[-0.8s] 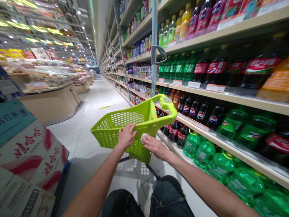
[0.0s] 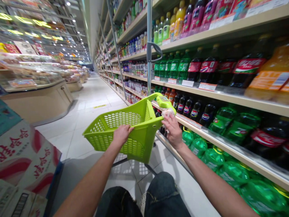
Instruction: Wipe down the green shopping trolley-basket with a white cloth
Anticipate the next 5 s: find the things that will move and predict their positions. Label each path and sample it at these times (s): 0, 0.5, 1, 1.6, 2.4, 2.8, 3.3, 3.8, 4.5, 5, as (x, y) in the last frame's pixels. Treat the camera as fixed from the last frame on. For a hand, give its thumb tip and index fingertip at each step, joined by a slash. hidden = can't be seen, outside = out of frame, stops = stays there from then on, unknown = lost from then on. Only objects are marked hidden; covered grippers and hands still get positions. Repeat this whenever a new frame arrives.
white cloth: (168, 113) (160, 121) (154, 132) (145, 142) (152, 125) (168, 104) (153, 120) (149, 125) (161, 104) (152, 107)
green shopping trolley: (130, 131) (129, 131) (129, 131) (128, 128) (122, 128) (120, 128) (120, 128) (122, 128) (125, 129) (122, 129)
left hand: (133, 128)/(130, 130) (133, 129)/(130, 132) (133, 130)/(129, 132) (127, 129)/(126, 131) (130, 128)/(128, 131) (128, 129)/(129, 127) (128, 131)/(128, 125) (128, 133)/(129, 126) (125, 136)/(123, 126) (120, 142)/(120, 131)
right hand: (166, 127)/(161, 121) (162, 134)/(155, 131) (158, 141)/(151, 140) (151, 150)/(145, 149) (154, 136)/(146, 132) (169, 115)/(164, 108) (156, 130)/(150, 128) (153, 133)/(146, 132) (162, 112)/(155, 108) (153, 115)/(147, 111)

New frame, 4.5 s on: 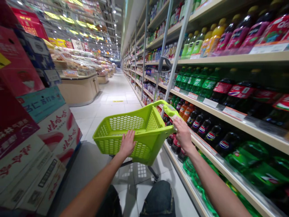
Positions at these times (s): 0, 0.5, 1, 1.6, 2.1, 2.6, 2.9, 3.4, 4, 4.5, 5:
white cloth: (175, 120) (166, 120) (147, 129) (150, 134) (134, 136) (119, 135) (107, 136) (114, 135) (125, 133) stops
left hand: (135, 140)/(135, 130) (129, 144)/(132, 134) (130, 139)/(132, 131) (147, 135)/(151, 132) (132, 139)/(136, 134) (115, 140)/(120, 135) (105, 140)/(109, 134) (111, 140)/(115, 134) (120, 140)/(125, 134) (124, 139)/(129, 133) (125, 139)/(129, 133)
right hand: (175, 128)/(169, 122) (165, 128)/(160, 122) (150, 131)/(146, 120) (153, 128)/(154, 120) (150, 133)/(149, 131) (152, 134)/(150, 133) (155, 133)/(152, 132) (154, 133)/(151, 132) stops

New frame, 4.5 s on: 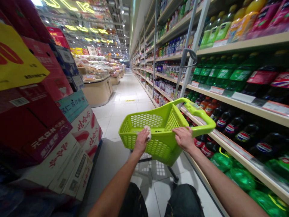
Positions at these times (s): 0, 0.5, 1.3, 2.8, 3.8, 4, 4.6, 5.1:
white cloth: (148, 133) (146, 132) (157, 133) (143, 137) (151, 135) (147, 137) (156, 147) (166, 146)
left hand: (144, 138)/(149, 132) (145, 138)/(149, 132) (155, 139)/(160, 133) (140, 144)/(144, 138) (138, 138)/(139, 132) (134, 141)/(137, 131) (138, 143)/(139, 133) (162, 147)/(164, 149)
right hand: (176, 134)/(172, 131) (177, 135)/(172, 130) (178, 134)/(173, 130) (180, 133)/(175, 130) (153, 141)/(147, 136) (147, 146)/(145, 145) (158, 150)/(152, 150) (165, 152)/(161, 145)

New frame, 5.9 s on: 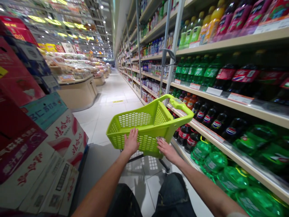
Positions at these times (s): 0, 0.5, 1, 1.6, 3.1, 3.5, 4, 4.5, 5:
white cloth: (160, 141) (167, 142) (176, 134) (164, 132) (115, 135) (120, 146) (128, 132) (145, 132) (169, 123)
left hand: (137, 142)/(137, 129) (138, 142)/(138, 129) (138, 142)/(138, 129) (135, 142)/(134, 130) (105, 148)/(110, 136) (106, 149)/(111, 137) (115, 147)/(118, 136) (127, 148)/(126, 135) (127, 147)/(127, 134)
right hand: (160, 146)/(155, 145) (168, 149)/(162, 147) (181, 143)/(172, 138) (166, 141)/(160, 138) (116, 146)/(114, 147) (120, 154)/(118, 156) (121, 141)/(119, 137) (147, 133)/(144, 128) (172, 127)/(166, 121)

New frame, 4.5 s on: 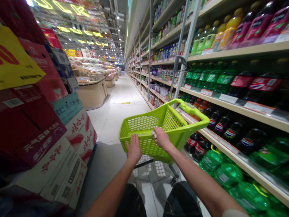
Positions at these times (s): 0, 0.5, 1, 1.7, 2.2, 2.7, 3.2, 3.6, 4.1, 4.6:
white cloth: (154, 134) (179, 127) (193, 123) (181, 126) (170, 129) (167, 130) (169, 129) (159, 132) (148, 135) (147, 131)
right hand: (156, 136)/(154, 131) (183, 131)/(176, 125) (195, 129)/(189, 121) (183, 132)/(177, 126) (172, 135)/(166, 130) (168, 135)/(163, 131) (170, 135)/(165, 128) (162, 137)/(156, 132) (151, 139)/(146, 135) (148, 143)/(146, 131)

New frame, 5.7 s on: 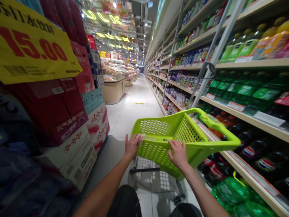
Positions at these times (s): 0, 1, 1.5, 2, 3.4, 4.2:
white cloth: (140, 139) (142, 140) (150, 140) (141, 139) (149, 148) (152, 146)
green shopping trolley: (173, 142) (173, 141) (173, 141) (173, 141) (164, 141) (164, 142)
left hand: (138, 141)/(141, 137) (140, 142)/(143, 138) (146, 143)/(150, 140) (138, 140)/(141, 138) (146, 152)/(151, 148) (149, 155)/(154, 149)
right hand: (170, 150)/(168, 141) (173, 151)/(170, 142) (172, 150)/(169, 141) (171, 150)/(169, 141) (174, 154)/(171, 149) (174, 156)/(172, 149)

